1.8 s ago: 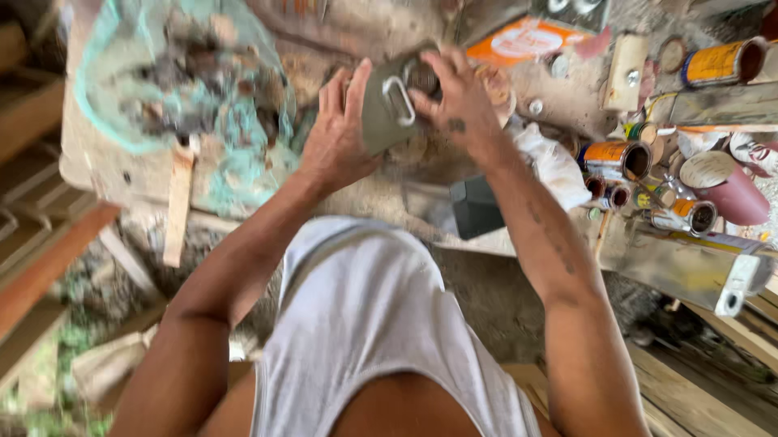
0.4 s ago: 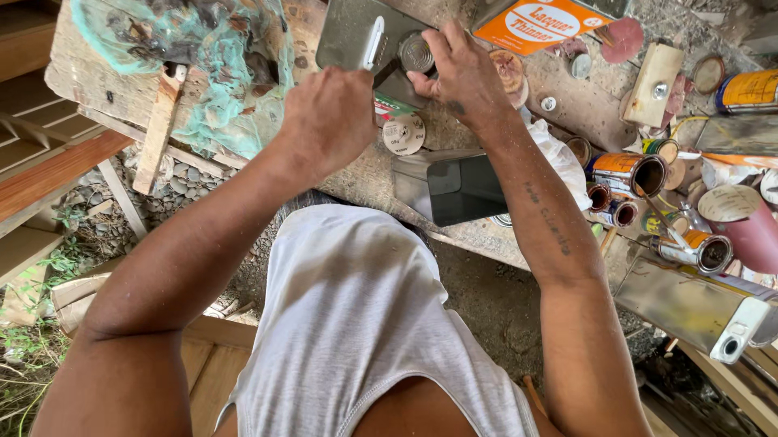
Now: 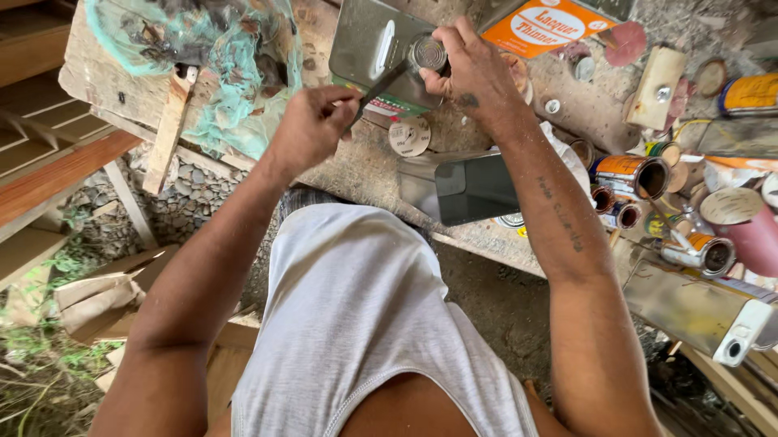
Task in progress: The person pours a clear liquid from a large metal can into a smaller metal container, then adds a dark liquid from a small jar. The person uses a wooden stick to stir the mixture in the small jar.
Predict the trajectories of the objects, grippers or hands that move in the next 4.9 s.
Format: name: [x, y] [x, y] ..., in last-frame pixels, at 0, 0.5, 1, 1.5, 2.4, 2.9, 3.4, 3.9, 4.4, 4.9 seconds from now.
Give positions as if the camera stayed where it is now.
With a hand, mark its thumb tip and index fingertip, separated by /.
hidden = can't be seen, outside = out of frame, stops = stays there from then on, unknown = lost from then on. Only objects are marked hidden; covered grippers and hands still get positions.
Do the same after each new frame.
large metal can with green and red label: [382, 61] [389, 76] [417, 83] [412, 94] [431, 58] [475, 113] [462, 120] stops
round metal can cap: [428, 53] [488, 36] [682, 150] [516, 144] [458, 84] stops
screwdriver with dark green handle: [374, 90] [347, 167] [371, 161] stops
rectangular metal tin with cut-open top: [462, 188] [462, 188] [462, 188] [462, 188] [508, 194] [511, 179] [486, 180] stops
left hand: [352, 109]/[358, 103] [342, 177]/[333, 163] [370, 126]/[367, 12] [371, 127]/[381, 41] [378, 113]/outside [403, 133]/[491, 39] [390, 144]/[502, 48] [388, 137]/[513, 65] [385, 129]/[514, 69] [387, 126]/[505, 64]
right hand: [424, 77]/[439, 37] [495, 50]/[493, 35] [730, 165]/[675, 140] [529, 136]/[514, 144] [508, 240]/[518, 161] [479, 217]/[549, 161] [505, 259]/[561, 262] [442, 247]/[457, 235] [433, 246]/[451, 232] [432, 245]/[449, 231]

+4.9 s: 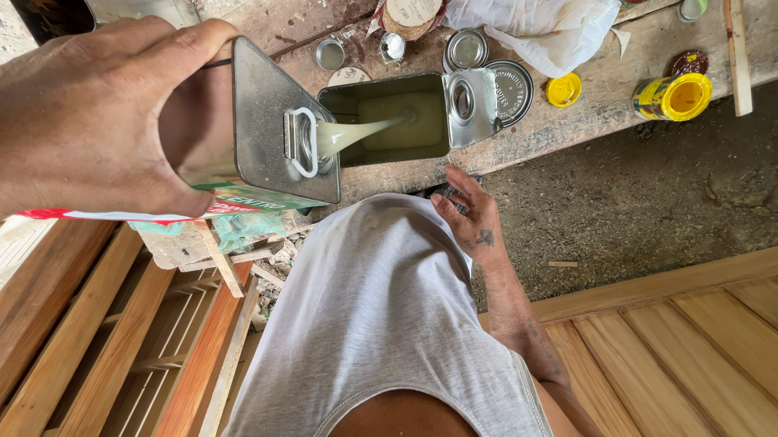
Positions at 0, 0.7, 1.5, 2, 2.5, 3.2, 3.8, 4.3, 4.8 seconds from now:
large metal can with green and red label: [233, 131] [231, 126] [234, 119] [244, 113] [262, 116] [155, 116] [170, 27] outside [160, 79]
left hand: [197, 202]/[218, 43] [190, 195]/[220, 31] [192, 184]/[222, 13] [211, 197]/[209, 13] [227, 195]/[206, 29] [203, 178]/[96, 29] [246, 37]/[134, 40] outside outside/[229, 6]
right hand: [434, 200]/[448, 168] [431, 202]/[441, 175] [430, 208]/[437, 179] [451, 215]/[468, 155] [347, 186]/[358, 86] [406, 156]/[394, 131] [438, 172]/[438, 142] [516, 65]/[565, 2] [562, 35]/outside

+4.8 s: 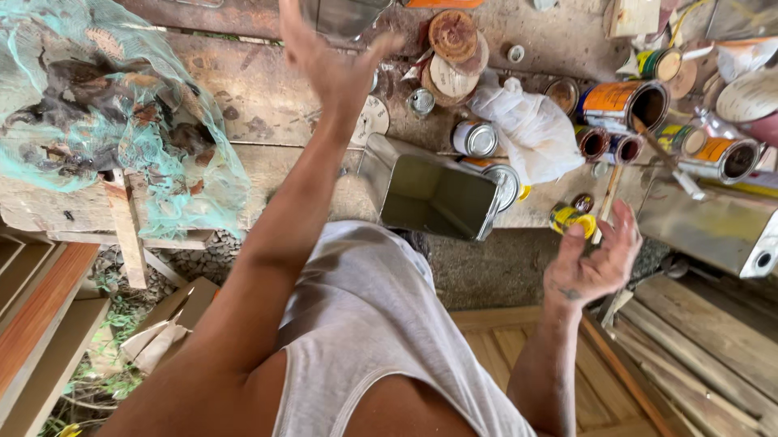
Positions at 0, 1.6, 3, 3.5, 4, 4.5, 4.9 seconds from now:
orange lacquer thinner can: [444, 4] outside [126, 117] [181, 158] [195, 140] [174, 133] [169, 130]
left hand: [395, 48]/[309, 12] outside [88, 212]/outside [121, 222]/[195, 113] [134, 202]/[249, 98] [133, 202]/[259, 108] [133, 199]/[263, 110]
right hand: [579, 231]/[628, 213] [488, 6]/outside unknown

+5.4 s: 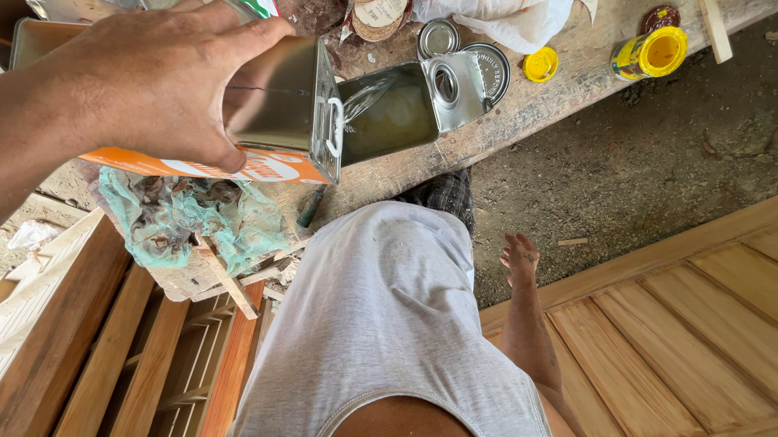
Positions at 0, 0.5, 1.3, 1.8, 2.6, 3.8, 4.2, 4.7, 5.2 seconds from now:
orange lacquer thinner can: [221, 104] [220, 100] [232, 101] [234, 97] [232, 101] [241, 107] [239, 107] [238, 108] [231, 107]
left hand: [225, 163]/[273, 23] [219, 152]/[266, 50] [233, 153]/[292, 32] [233, 151]/[292, 33] [236, 149]/[289, 47] [239, 159]/[268, 84] [242, 157]/[291, 58] [243, 146]/[275, 69] [235, 150]/[251, 89]
right hand: [506, 237]/[517, 234] [503, 238]/[514, 235] [499, 240]/[509, 238] [475, 207]/[481, 188] [340, 250]/[348, 162] [384, 247]/[382, 186] [466, 220]/[483, 191] [474, 233]/[495, 217] [476, 235]/[494, 219]

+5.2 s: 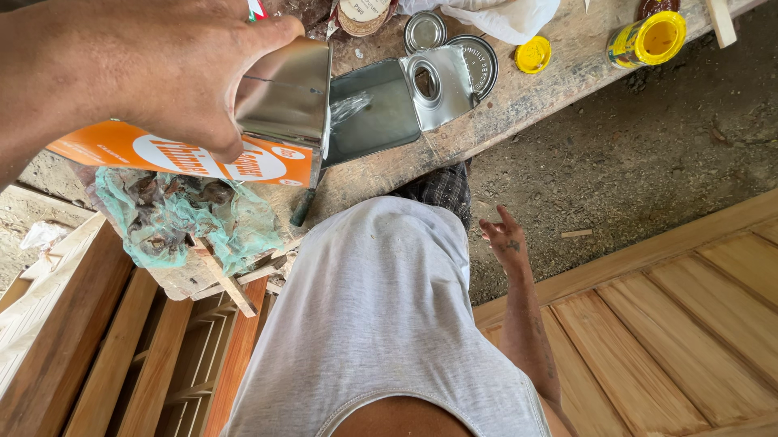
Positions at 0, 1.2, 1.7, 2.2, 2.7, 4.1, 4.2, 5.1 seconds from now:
orange lacquer thinner can: [214, 102] [162, 53] [152, 53] [171, 65] [197, 75] [195, 84] stops
left hand: [222, 147]/[235, 82] [205, 105]/outside [214, 115]/outside [218, 131]/[288, 8] [232, 132]/[284, 13] [225, 134]/[268, 44] [222, 133]/[267, 44] [225, 143]/[275, 45]
right hand: [481, 221]/[500, 204] [484, 197]/[502, 184] [483, 203]/[500, 190] [479, 216]/[495, 203] [484, 214]/[501, 201] [489, 213]/[507, 201] stops

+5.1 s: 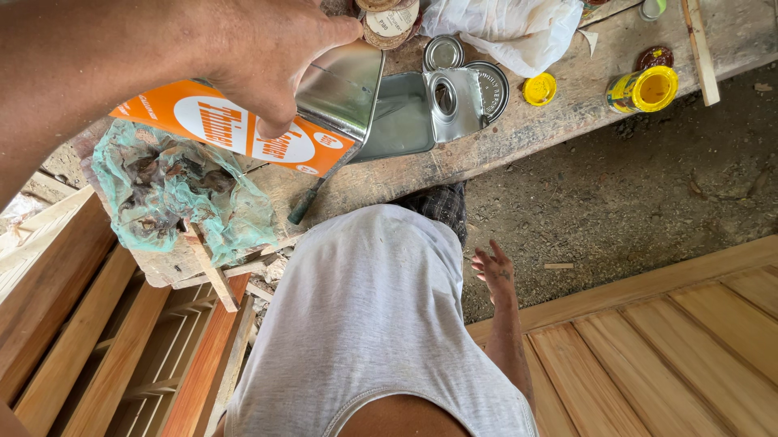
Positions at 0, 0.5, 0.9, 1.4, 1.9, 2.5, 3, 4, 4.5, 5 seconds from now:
orange lacquer thinner can: [248, 87] [249, 87] [251, 87] [250, 85] [250, 87] [249, 89] [247, 91] [240, 100] [241, 96] [192, 123]
left hand: [264, 142]/[326, 64] [266, 140]/[331, 63] [269, 136]/[353, 46] [273, 136]/[348, 50] [273, 138]/[351, 44] [272, 138]/[339, 58] [272, 142]/[355, 46] [272, 153]/[350, 52] [272, 154]/[340, 56] [234, 165]/[261, 36]
right hand: [477, 250]/[492, 241] [476, 249]/[491, 240] [475, 249]/[490, 239] [476, 249]/[491, 239] [476, 248]/[491, 239] [476, 248]/[491, 239] [477, 247]/[491, 236] [477, 244]/[492, 233] [478, 244]/[492, 233] [486, 236]/[501, 224]

